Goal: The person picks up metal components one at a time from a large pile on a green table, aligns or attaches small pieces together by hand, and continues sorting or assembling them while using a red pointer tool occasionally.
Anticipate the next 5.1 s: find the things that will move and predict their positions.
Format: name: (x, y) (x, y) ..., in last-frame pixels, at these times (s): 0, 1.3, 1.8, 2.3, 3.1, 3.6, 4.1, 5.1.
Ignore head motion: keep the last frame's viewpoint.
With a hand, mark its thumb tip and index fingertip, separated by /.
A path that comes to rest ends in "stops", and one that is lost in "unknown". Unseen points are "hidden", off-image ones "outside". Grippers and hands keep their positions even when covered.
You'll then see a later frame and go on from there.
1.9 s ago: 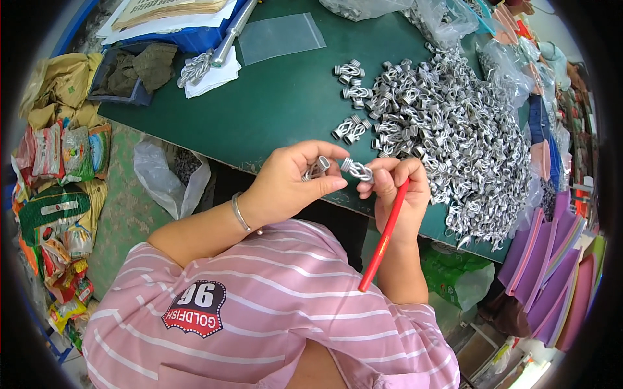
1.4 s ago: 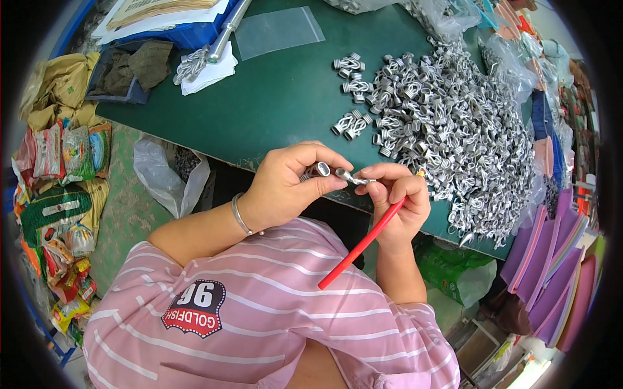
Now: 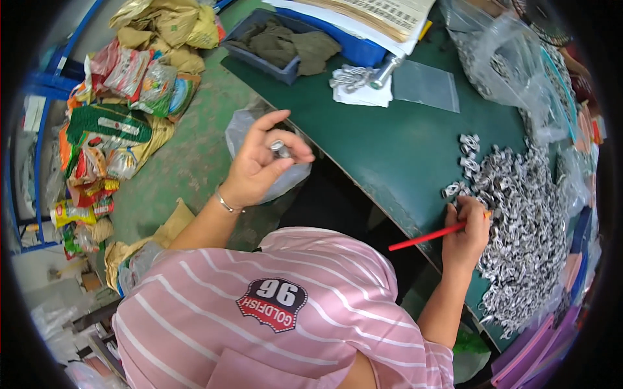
red pointer tool: (433, 234) (421, 279) (417, 284) (432, 234) (429, 248) (411, 257) (436, 265) (431, 264)
silver openwork metal part: (452, 190) (433, 227) (428, 229) (392, 185) (406, 194) (417, 218) (382, 205) hidden
silver openwork metal part: (460, 195) (460, 195) (460, 195) (453, 194) (443, 215) (445, 215) (448, 215) (443, 219)
left hand: (293, 161)/(286, 111) (425, 233)/(440, 218) (425, 217)/(438, 214) (399, 154)/(421, 174) (410, 173)/(427, 179) (424, 198)/(437, 200) (386, 184)/(392, 190) (435, 220)/(450, 207)
right hand: (454, 209)/(463, 216) (436, 238)/(455, 245) (431, 245)/(451, 262) (460, 200)/(467, 216) (456, 220)/(461, 234) (420, 220)/(437, 239) (465, 225)/(471, 244) (447, 229)/(469, 242)

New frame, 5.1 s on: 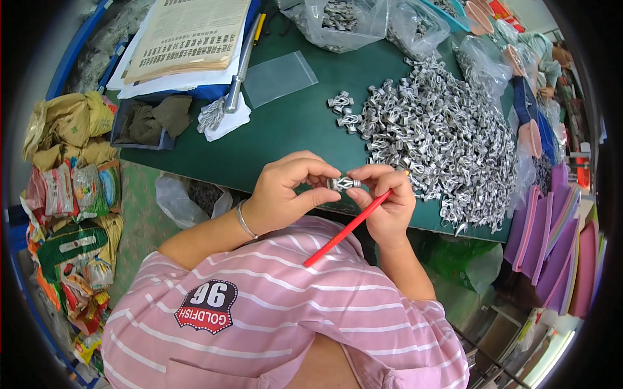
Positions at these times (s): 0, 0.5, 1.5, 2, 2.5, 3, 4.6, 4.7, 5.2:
red pointer tool: (351, 226) (359, 246) (381, 199) (387, 209) (410, 212) (404, 230) (381, 223) (381, 226) (359, 200)
silver openwork metal part: (344, 183) (320, 188) hidden hidden hidden hidden hidden hidden hidden
silver openwork metal part: hidden hidden hidden (355, 167) (360, 179) (367, 181) hidden hidden hidden
silver openwork metal part: hidden hidden hidden hidden hidden hidden (363, 175) (363, 177) (201, 206)
left hand: (332, 191)/(338, 174) (302, 179)/(308, 171) (332, 161)/(335, 141) (327, 165)/(328, 152) (352, 189)/(355, 172) (351, 176)/(357, 168) (347, 172)/(354, 166) (347, 171)/(356, 163) (214, 216)/(214, 215)
right hand: (350, 191)/(376, 190) (361, 197)/(386, 205) (380, 152)/(391, 147) (373, 159)/(367, 152) (373, 175)/(383, 171) (373, 193)/(405, 189) (368, 193)/(403, 188) (366, 194)/(402, 190) (363, 182)/(362, 178)

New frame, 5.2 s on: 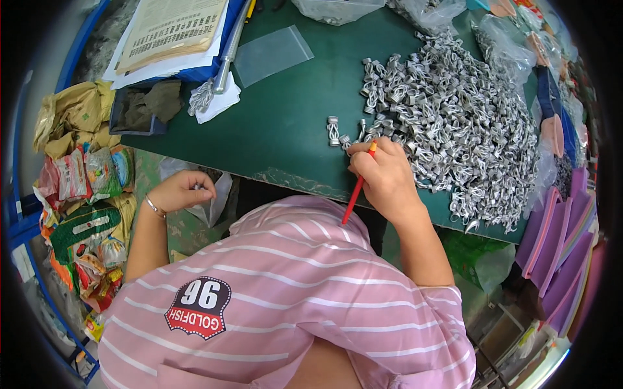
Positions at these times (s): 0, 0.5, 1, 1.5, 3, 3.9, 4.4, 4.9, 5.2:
red pointer tool: (357, 187) (391, 207) (369, 216) (351, 196) (365, 207) (458, 209) (429, 226) (446, 229) (438, 228)
silver openwork metal part: (347, 143) (347, 161) (351, 163) (203, 184) hidden hidden hidden hidden hidden
silver openwork metal part: (333, 130) (333, 130) (333, 130) (333, 130) (350, 157) hidden hidden hidden hidden
pile of silver metal parts: (459, 123) (459, 123) (459, 123) (459, 123) (459, 123) (459, 123) (459, 123) (445, 128) (444, 132)
left hand: (210, 198)/(211, 197) (308, 178)/(316, 159) (334, 164)/(343, 149) (203, 196)/(205, 187) (332, 160)/(340, 144) (240, 196)/(243, 183) (451, 55)/(453, 40) (453, 61)/(452, 53) (443, 57)/(440, 51)
right hand: (364, 167)/(361, 163) (367, 159)/(387, 158) (360, 178)/(396, 176) (343, 154)/(355, 152) (355, 171)/(392, 162) (448, 159)/(435, 137) (423, 197)/(437, 195) (440, 203)/(456, 207) (438, 197)/(449, 198)

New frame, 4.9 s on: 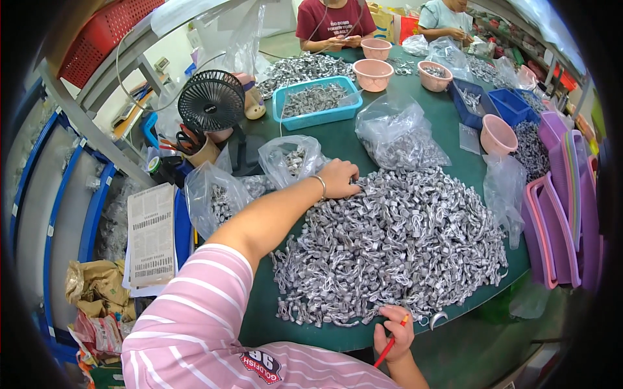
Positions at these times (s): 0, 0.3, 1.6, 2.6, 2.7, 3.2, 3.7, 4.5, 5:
red pointer tool: (390, 344) (385, 345) (370, 337) (366, 336) (366, 336) (363, 337) (421, 335) (482, 285) (481, 293)
pile of silver metal parts: (389, 243) (391, 246) (377, 256) (390, 245) (393, 249) stops
curved silver metal piece: (437, 318) (437, 318) (437, 318) (437, 318) (437, 318) (437, 318) (435, 312) (496, 273) (497, 271)
left hand: (357, 188)/(354, 179) (347, 192)/(345, 186) (287, 249)/(292, 239) (318, 189)/(311, 193) (317, 197)/(310, 202) (281, 231)/(280, 230) (273, 232)/(274, 231) (271, 233)/(271, 233) (271, 234)/(270, 234)
right hand: (378, 326)/(389, 324) (377, 321)/(383, 319) (362, 316)/(367, 309) (360, 315)/(363, 310) (358, 318)/(363, 311) (363, 314)/(366, 310) (425, 320)/(440, 319) (490, 276)/(500, 275) (496, 275)/(501, 279)

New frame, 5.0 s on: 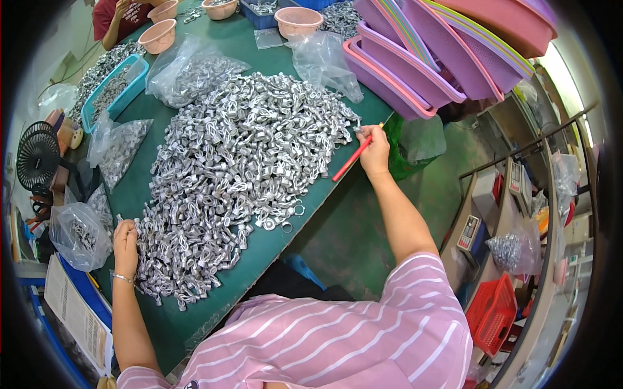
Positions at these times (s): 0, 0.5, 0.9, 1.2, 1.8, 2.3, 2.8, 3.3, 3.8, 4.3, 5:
red pointer tool: (354, 157) (364, 115) (355, 98) (348, 74) (355, 78) (228, 238) (217, 286) (218, 281) (206, 280) (193, 282) (191, 310)
silver openwork metal part: hidden hidden hidden hidden hidden hidden hidden hidden hidden (140, 289) (158, 298)
pile of silver metal parts: (237, 173) (237, 173) (237, 173) (237, 173) (233, 172) (210, 190) (199, 205) (200, 207) (169, 228) stops
left hand: (132, 231)/(132, 232) (133, 233)/(133, 234) (134, 234)/(134, 235) (136, 233)/(135, 234) (135, 237)/(135, 236) (159, 286)/(159, 284) (195, 312)/(181, 297) (197, 302)/(163, 284) (135, 283)/(127, 280) (142, 296)/(137, 285) (161, 307)/(148, 298)
right hand: (359, 134)/(367, 134) (367, 100)/(374, 101) (346, 85)/(358, 76) (352, 56)/(352, 54) (334, 46)/(332, 54) (197, 212)/(193, 202) (199, 275)/(194, 269) (207, 278)/(191, 259) (169, 266)/(165, 253) (155, 265)/(155, 261) (168, 296)/(167, 286)

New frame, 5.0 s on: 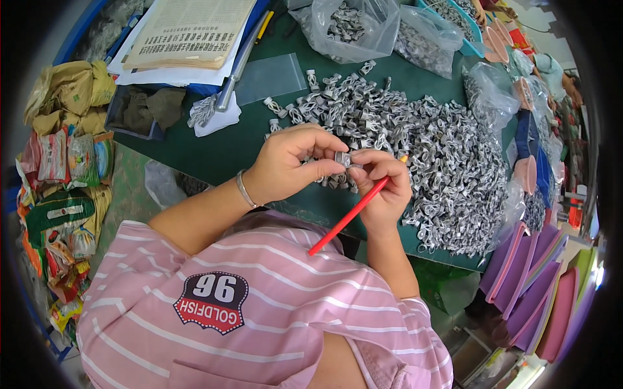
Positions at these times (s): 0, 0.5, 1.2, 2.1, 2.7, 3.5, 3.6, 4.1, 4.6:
red pointer tool: (354, 210) (357, 213) (448, 27) (353, 139) (331, 131) (382, 210) (383, 213) (367, 209) (447, 120)
silver openwork metal part: hidden hidden hidden hidden hidden (355, 152) (356, 155) (364, 162) (488, 90)
left hand: (331, 165)/(339, 146) (338, 169)/(340, 152) outside unknown
right hand: (351, 171)/(373, 174) (358, 175)/(388, 186) (454, 18)/(463, 22) (339, 124)/(342, 111) (336, 111)/(345, 102) (373, 163)/(391, 162) (374, 167)/(394, 167) (369, 174)/(399, 176) (480, 87)/(493, 106)

